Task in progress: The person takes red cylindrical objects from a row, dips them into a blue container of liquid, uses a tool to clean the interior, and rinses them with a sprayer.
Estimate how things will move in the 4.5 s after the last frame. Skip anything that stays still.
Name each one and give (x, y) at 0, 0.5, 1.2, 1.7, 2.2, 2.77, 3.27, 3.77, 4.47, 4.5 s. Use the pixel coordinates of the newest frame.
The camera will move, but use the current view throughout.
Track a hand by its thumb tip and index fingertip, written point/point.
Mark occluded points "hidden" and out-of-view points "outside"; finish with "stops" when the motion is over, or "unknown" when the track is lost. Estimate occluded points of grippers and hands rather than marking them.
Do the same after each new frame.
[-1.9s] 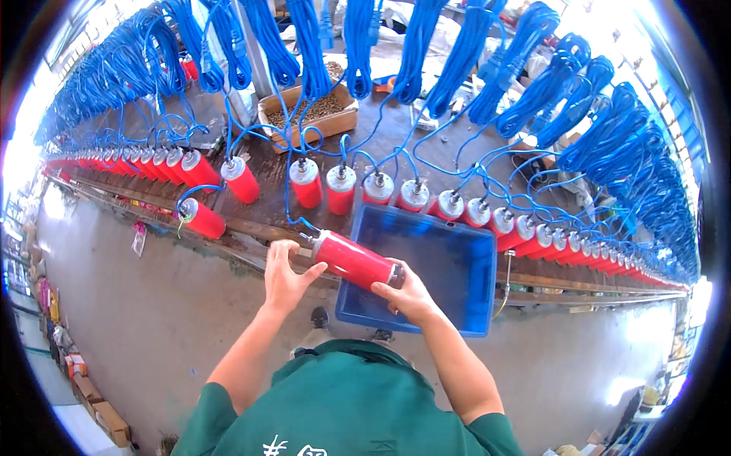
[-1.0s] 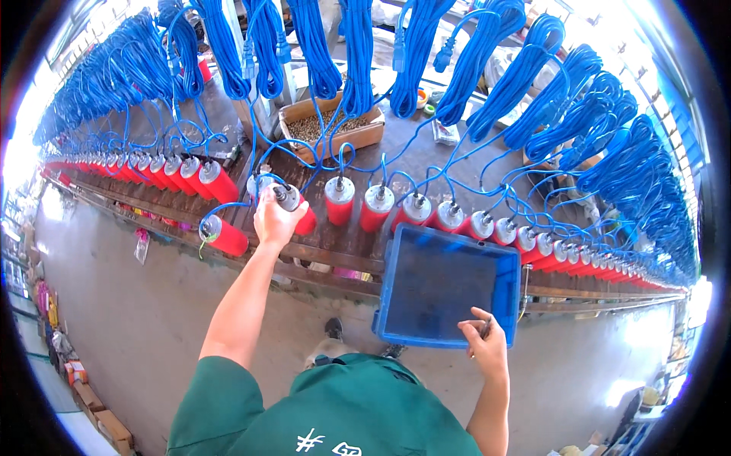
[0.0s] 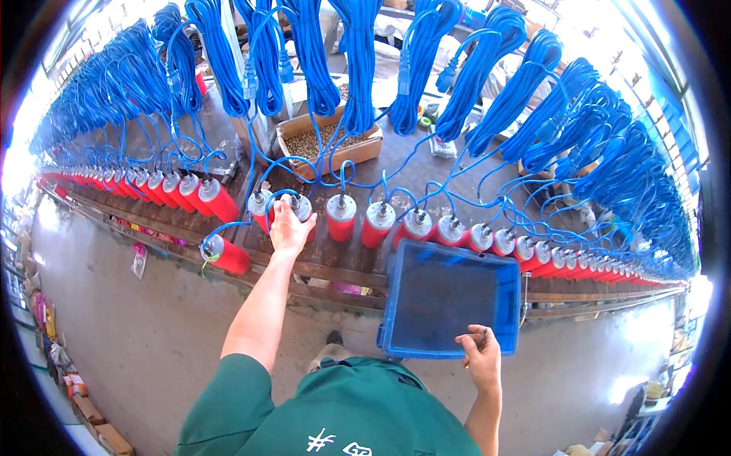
red cylinder with blue cable: (340, 218) (341, 217) (357, 280) (374, 298) stops
metal T-handle rod: (481, 340) (475, 331) (475, 341) (454, 328) (436, 303) stops
left hand: (315, 217)/(284, 193) (358, 220)/(326, 186) (350, 274)/(331, 255) (351, 277)/(356, 278) stops
right hand: (467, 335)/(469, 329) (478, 341)/(482, 332) (481, 354)/(480, 344) (462, 336)/(458, 326) (443, 310)/(439, 299) (446, 311)/(443, 302) (452, 307)/(447, 300) (459, 296)/(448, 315) (461, 297)/(455, 319) (460, 297)/(454, 319)

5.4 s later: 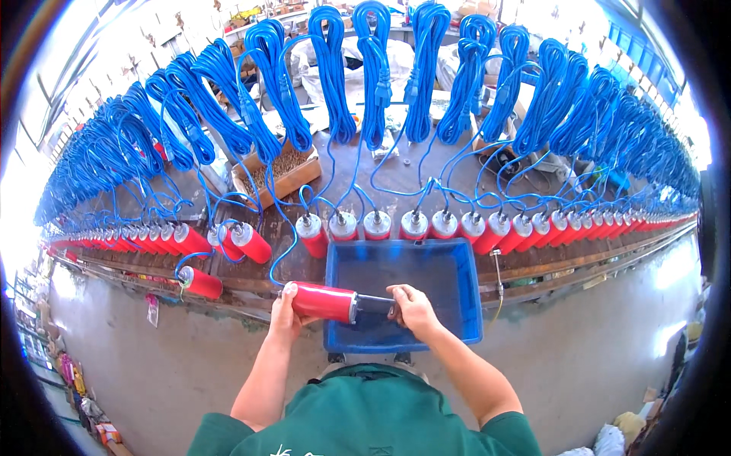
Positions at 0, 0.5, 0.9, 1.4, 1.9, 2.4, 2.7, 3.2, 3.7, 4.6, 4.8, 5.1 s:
metal T-handle rod: (378, 299) (378, 298) (374, 296) (374, 294) (375, 294) (374, 294) (375, 294) (376, 290) (370, 288) (378, 285) stops
metal sprayer nozzle with hose: (498, 268) (498, 268) (498, 268) (498, 268) (498, 268) (498, 268) (498, 268) (498, 268) (492, 261) (421, 310) (416, 309) (413, 309)
left hand: (292, 283)/(307, 285) (292, 283)/(308, 285) (290, 281)/(306, 284) (290, 280)/(305, 283) (290, 280)/(304, 283) (290, 281)/(305, 283) (291, 280)/(304, 283) (286, 284)/(297, 282) (278, 285)/(291, 284) (287, 283)/(304, 285) stops
right hand: (394, 290)/(388, 292) (390, 286)/(393, 304) (392, 285)/(386, 300) (385, 306)/(388, 285) (383, 303)/(383, 285) (379, 299)/(386, 290) (391, 283)/(389, 296) (409, 271)/(410, 280) (487, 269)/(494, 267) (416, 280)/(410, 281) stops

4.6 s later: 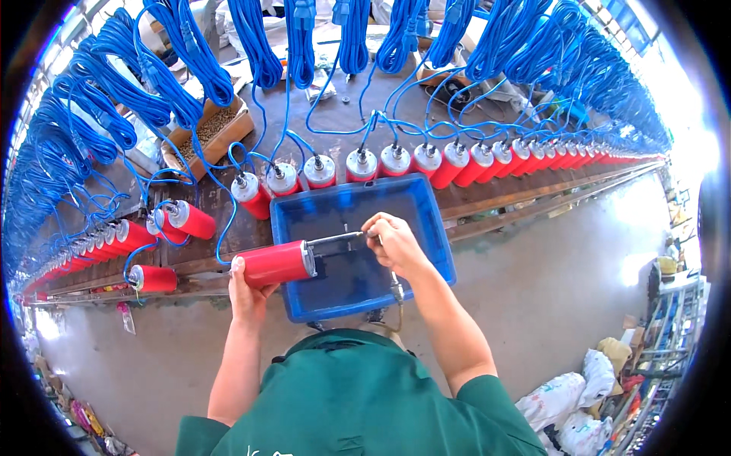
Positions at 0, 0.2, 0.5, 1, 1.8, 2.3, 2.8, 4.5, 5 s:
red cylinder with blue cable: (275, 263) (274, 263) (275, 263) (278, 263) (344, 243) stops
metal T-handle rod: (333, 238) (333, 237) (334, 238) (337, 235) (371, 229) (390, 226) stops
metal sprayer nozzle with hose: (385, 260) (379, 260) (376, 260) (393, 252) (511, 199) (454, 203) stops
left hand: (236, 257)/(255, 254) (236, 258)/(254, 254) (238, 258)/(254, 254) (242, 257)/(255, 256) (315, 231)/(310, 234) (314, 262)/(306, 254) (330, 285)/(327, 280) (337, 287)/(333, 286) (336, 288)/(333, 287)
right hand: (373, 226)/(367, 229) (368, 224)/(361, 228) (368, 224)/(361, 228) (382, 223)/(379, 213) (491, 221)/(489, 224) (456, 224)/(462, 220) (464, 239)/(465, 234) (440, 248)/(443, 236) (440, 248)/(442, 237)

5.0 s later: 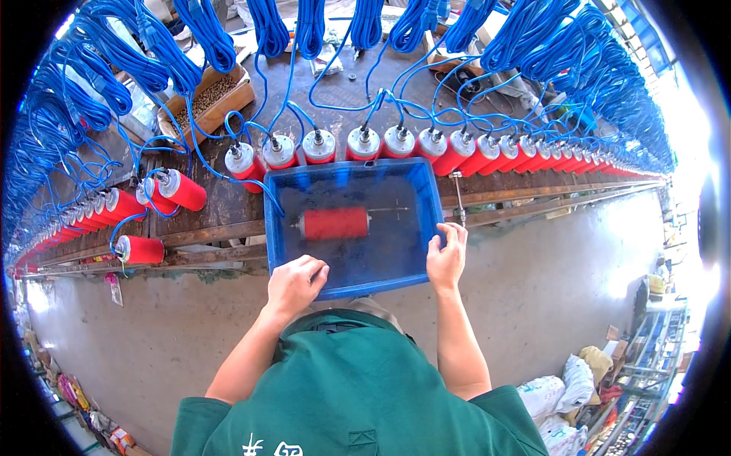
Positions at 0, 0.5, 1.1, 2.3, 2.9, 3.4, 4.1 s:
red cylinder with blue cable: (335, 223) (335, 223) (343, 222) (316, 219) (279, 243) stops
metal T-handle rod: (388, 210) (388, 210) (388, 209) (375, 217) (333, 229) stops
left hand: (327, 269)/(324, 267) (327, 269)/(323, 268) (336, 239)/(340, 212) (293, 238)/(334, 198) (269, 264)/(294, 219) stops
right hand: (438, 237)/(441, 226) (437, 237)/(440, 226) (433, 237)/(438, 226) (413, 232)/(416, 219) (344, 235)/(341, 226) (351, 234)/(346, 210) (351, 229)/(340, 217)

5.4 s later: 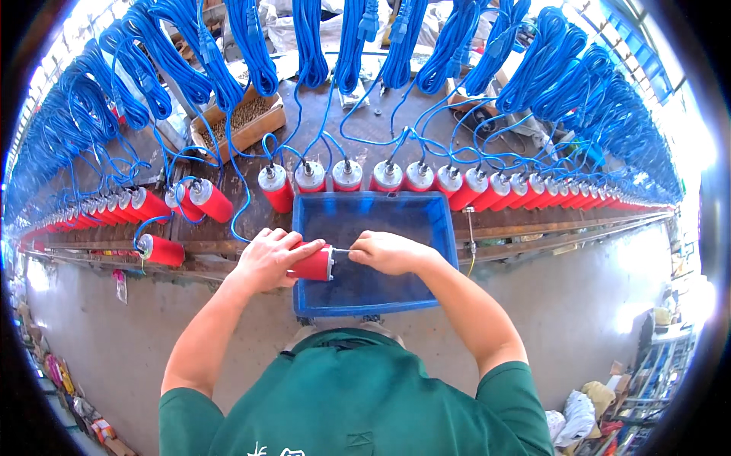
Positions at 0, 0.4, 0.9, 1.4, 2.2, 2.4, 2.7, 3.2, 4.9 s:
red cylinder with blue cable: (302, 260) (302, 259) (302, 260) (302, 259) (294, 261) (286, 258) (234, 220) (242, 198) (241, 198)
red cylinder with blue cable: (276, 188) (276, 188) (276, 188) (276, 188) (276, 188) (276, 188) (276, 188) (276, 188) (283, 264)
metal T-handle rod: (346, 251) (345, 249) (344, 251) (349, 245) (342, 263) (335, 263) (391, 266) (425, 288) (377, 282)
left hand: (293, 278)/(321, 241) (295, 280)/(322, 241) (294, 280)/(321, 241) (293, 280)/(321, 241) (271, 261)/(273, 249) (261, 248)/(271, 242) (240, 212)/(224, 203) (256, 193)/(228, 180) (247, 249)/(246, 244)
right hand: (352, 253)/(352, 246) (350, 259)/(354, 248) (342, 259)/(348, 248) (356, 256)/(360, 239) (317, 281)/(324, 250) (315, 280)/(327, 241) (372, 273)/(380, 247) (409, 290)/(416, 275) (392, 295)/(388, 283)

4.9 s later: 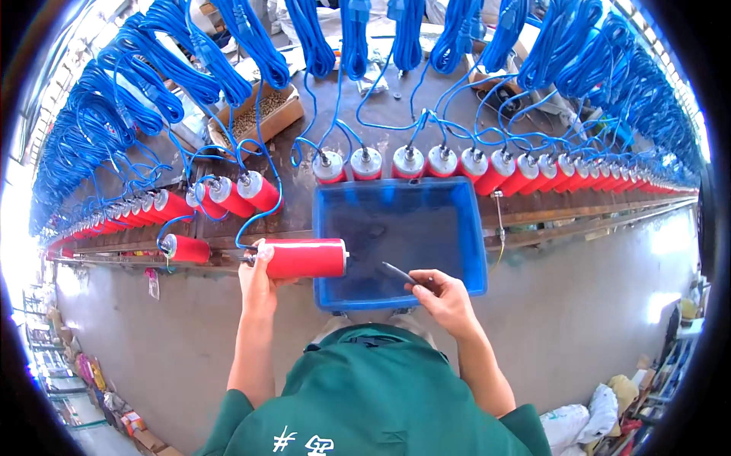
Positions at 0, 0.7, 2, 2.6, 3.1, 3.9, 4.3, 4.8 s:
metal T-handle rod: (401, 274) (371, 249) (378, 246) stops
left hand: (267, 243)/(269, 238) (276, 239)/(295, 239) stops
right hand: (416, 287)/(413, 275) (385, 258)/(380, 247) (406, 237)/(407, 263) (398, 235)/(398, 251) (388, 250)/(388, 246) (391, 235)/(385, 238) (390, 228)/(393, 246) (390, 241)/(389, 238)

